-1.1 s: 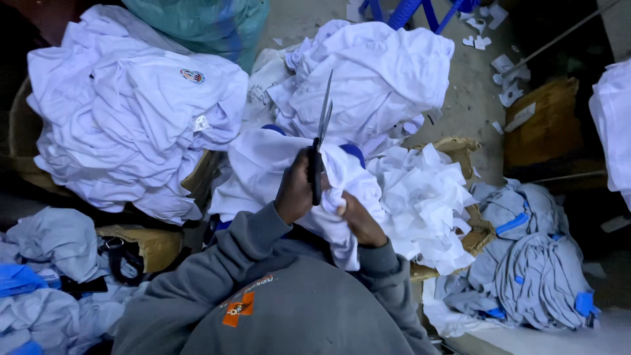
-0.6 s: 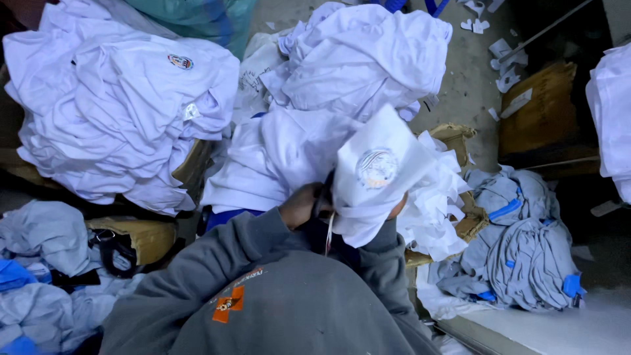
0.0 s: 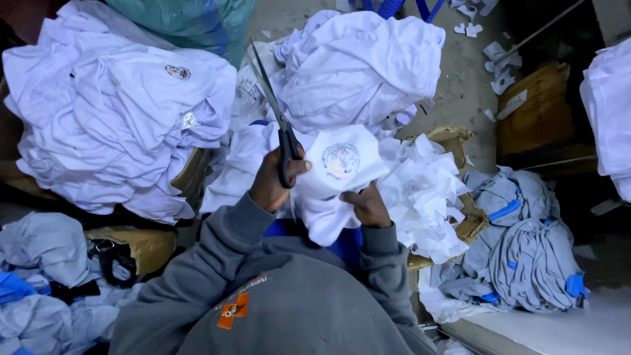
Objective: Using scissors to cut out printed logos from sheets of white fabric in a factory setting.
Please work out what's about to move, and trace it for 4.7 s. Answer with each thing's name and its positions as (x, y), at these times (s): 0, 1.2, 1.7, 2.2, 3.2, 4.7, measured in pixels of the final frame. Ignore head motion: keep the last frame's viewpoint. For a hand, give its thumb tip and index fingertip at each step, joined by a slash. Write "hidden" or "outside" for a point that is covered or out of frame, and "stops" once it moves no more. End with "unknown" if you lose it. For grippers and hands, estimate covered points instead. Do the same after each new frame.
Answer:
black-handled scissors: (281, 123) (284, 106) (342, 163) (341, 160) (345, 181) (306, 204)
white shirt with logo and backing sheet: (301, 177) (308, 178) (308, 162) (314, 165) (306, 164) (300, 166)
left hand: (310, 165)/(302, 155) (316, 152)/(306, 139) (359, 209)/(355, 195) (344, 202)/(336, 196) (322, 213)/(321, 202) (280, 223)/(278, 212)
right hand: (340, 193)/(354, 157) (365, 180)/(377, 175) (413, 144)/(397, 136) (423, 173)/(410, 157) (388, 174)/(390, 162) (390, 167)/(390, 156)

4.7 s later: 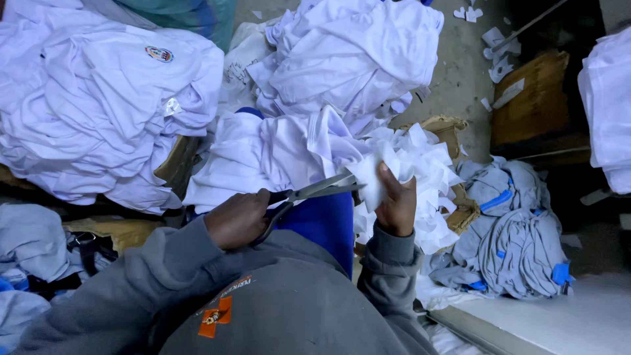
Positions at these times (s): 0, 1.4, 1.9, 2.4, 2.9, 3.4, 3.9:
black-handled scissors: (294, 196) (294, 189) (285, 213) (296, 209) (299, 206) (294, 211) (308, 209)
left hand: (266, 217)/(265, 205) (259, 192)/(259, 179) (250, 233)/(250, 226) (269, 235)/(266, 235) (267, 230)/(262, 215) (259, 233)/(262, 217) (282, 232)/(283, 231)
right hand: (381, 160)/(381, 148) (349, 188)/(337, 176) (368, 182)/(370, 173) (340, 187)/(354, 190) (344, 196)/(347, 192) (383, 201)/(382, 184) (370, 184)/(362, 185)

